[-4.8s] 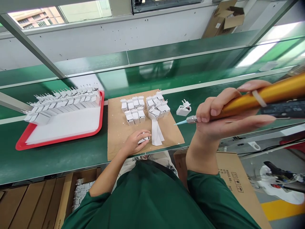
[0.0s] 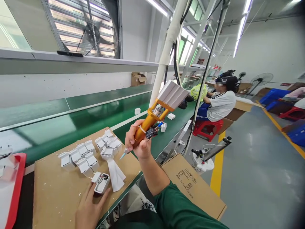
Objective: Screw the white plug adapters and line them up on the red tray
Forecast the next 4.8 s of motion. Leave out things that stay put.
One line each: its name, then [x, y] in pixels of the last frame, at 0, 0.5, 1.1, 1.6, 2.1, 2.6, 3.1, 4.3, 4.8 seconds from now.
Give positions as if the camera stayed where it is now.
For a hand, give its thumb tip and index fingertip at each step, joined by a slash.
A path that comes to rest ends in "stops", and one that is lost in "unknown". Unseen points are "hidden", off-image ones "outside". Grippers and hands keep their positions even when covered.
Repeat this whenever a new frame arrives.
orange dispensing tool with blue tip: [147, 125] [141, 130] [146, 127] [147, 127] [147, 127] [145, 125] [150, 126] [138, 130] [137, 131]
white plug adapter: [102, 183] [109, 171] [110, 169] [110, 168] [111, 167] [112, 168] [113, 168] [122, 162] [122, 162]
left hand: [105, 190]/[101, 185] [110, 176]/[107, 166] [112, 172]/[112, 160] stops
right hand: [141, 143]/[134, 129] [144, 148]/[134, 133] [144, 145]/[135, 131] [142, 140]/[136, 131] [141, 139]/[136, 132] [144, 152]/[130, 130] [156, 147]/[136, 131] [146, 144]/[129, 132] [145, 144]/[129, 133]

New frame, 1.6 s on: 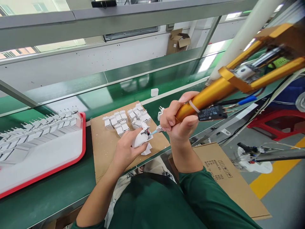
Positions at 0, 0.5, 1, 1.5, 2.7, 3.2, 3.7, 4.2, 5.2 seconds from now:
orange dispensing tool with blue tip: [206, 98] [207, 98] [199, 96] [214, 96] [192, 100] [191, 102] [193, 102] [192, 102] [175, 113]
white plug adapter: [142, 137] [143, 137] [143, 137] [144, 138] [153, 135] [153, 135] [153, 135] [153, 134] [122, 145]
right hand: [194, 116]/[182, 104] [193, 114]/[181, 105] [195, 132]/[172, 102] [219, 131]/[185, 103] [204, 122]/[174, 103] [204, 123]/[174, 105] [202, 122]/[177, 103] [200, 123]/[176, 104] [196, 129]/[173, 99]

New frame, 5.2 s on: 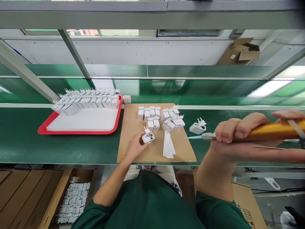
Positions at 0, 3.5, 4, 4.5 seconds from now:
white plug adapter: [148, 137] [138, 134] [73, 110] hidden
left hand: [151, 143]/[148, 134] [136, 138]/[135, 131] [78, 111]/[75, 107] [125, 100]/[127, 93]

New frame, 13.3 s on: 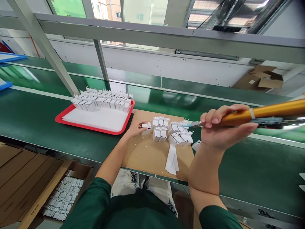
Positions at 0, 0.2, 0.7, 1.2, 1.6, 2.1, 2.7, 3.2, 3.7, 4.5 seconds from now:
orange dispensing tool with blue tip: [255, 114] [258, 118] [254, 119] [261, 122] [302, 134] outside outside outside outside outside
white plug adapter: [146, 127] [146, 129] [147, 128] [148, 129] [159, 130] [172, 134] [172, 134] [172, 134] [172, 135] [187, 142]
left hand: [147, 129]/[147, 123] [146, 125]/[146, 123] [147, 127]/[147, 125] [148, 134]/[148, 127] [159, 135]/[160, 125] [171, 140]/[179, 128] [171, 140]/[181, 130] [172, 141]/[180, 129] [171, 141]/[179, 130] [190, 152]/[183, 136]
right hand: [261, 125]/[232, 112] [277, 130]/[234, 114] [269, 128]/[235, 115] [280, 135]/[238, 117] [291, 154]/[252, 128] [300, 162]/[267, 133] outside/[262, 134] [304, 159]/[262, 137] outside/[258, 139] outside/[262, 138]

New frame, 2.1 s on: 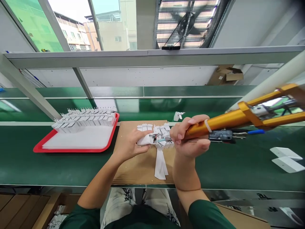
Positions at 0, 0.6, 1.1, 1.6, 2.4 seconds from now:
white plug adapter: [148, 139] [148, 140] [148, 140] [148, 140] [162, 144]
left hand: [148, 145]/[153, 133] [148, 145]/[154, 134] [149, 145]/[154, 133] [148, 146]/[153, 134] [165, 152]/[159, 139]

